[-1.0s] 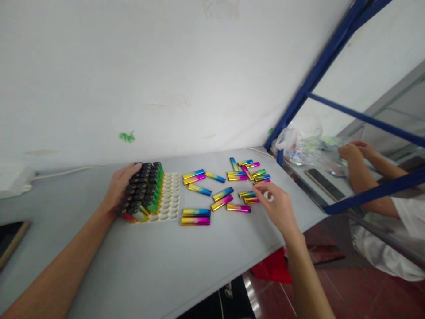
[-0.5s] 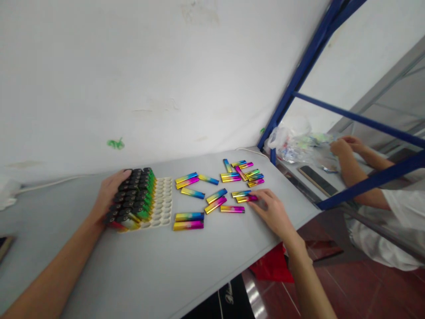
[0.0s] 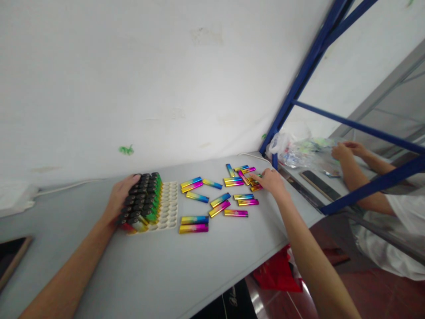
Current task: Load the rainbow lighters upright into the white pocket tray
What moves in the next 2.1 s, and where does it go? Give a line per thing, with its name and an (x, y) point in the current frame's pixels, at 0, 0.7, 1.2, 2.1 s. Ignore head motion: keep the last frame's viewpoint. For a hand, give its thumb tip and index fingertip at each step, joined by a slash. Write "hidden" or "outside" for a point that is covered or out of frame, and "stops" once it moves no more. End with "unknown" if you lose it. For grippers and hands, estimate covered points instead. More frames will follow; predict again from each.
green and gold lighter: (256, 182) (233, 163) (178, 191) (160, 211)
right hand: (251, 172)/(262, 174) (229, 164)/(230, 159) (166, 187)/(180, 201) (153, 211)/(169, 217)

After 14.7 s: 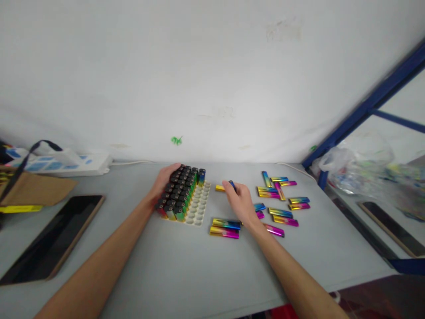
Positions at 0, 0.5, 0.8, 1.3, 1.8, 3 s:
blue and gold lighter: (233, 187) (227, 185) (214, 189) (205, 183) (200, 181) (200, 181)
blue and gold lighter: (267, 180) (267, 180) (267, 180) (267, 180) (267, 180) (233, 182)
right hand: (223, 181)/(231, 198) (218, 183)/(221, 191) (210, 183)/(219, 194) (202, 186)/(207, 188) (213, 185)/(217, 186) (224, 173)/(231, 191)

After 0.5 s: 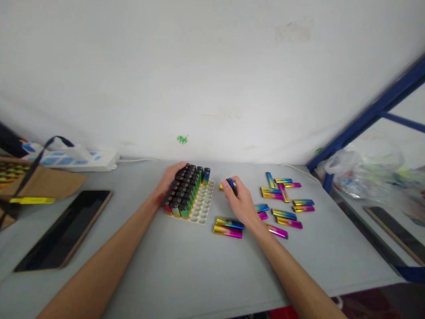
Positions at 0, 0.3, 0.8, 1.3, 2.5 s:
blue and gold lighter: (231, 185) (219, 189) (209, 182) (204, 180) (204, 180)
blue and gold lighter: (271, 181) (271, 181) (271, 181) (271, 181) (237, 182)
right hand: (223, 183)/(225, 191) (214, 182)/(223, 193) (207, 185)/(211, 187) (217, 184)/(220, 185) (229, 173)/(235, 191)

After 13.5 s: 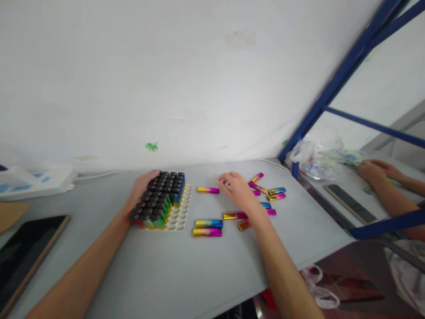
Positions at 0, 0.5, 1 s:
blue and gold lighter: hidden (231, 180) (220, 179)
right hand: (217, 184)/(218, 184) (229, 183)/(229, 180) (217, 171)/(216, 179)

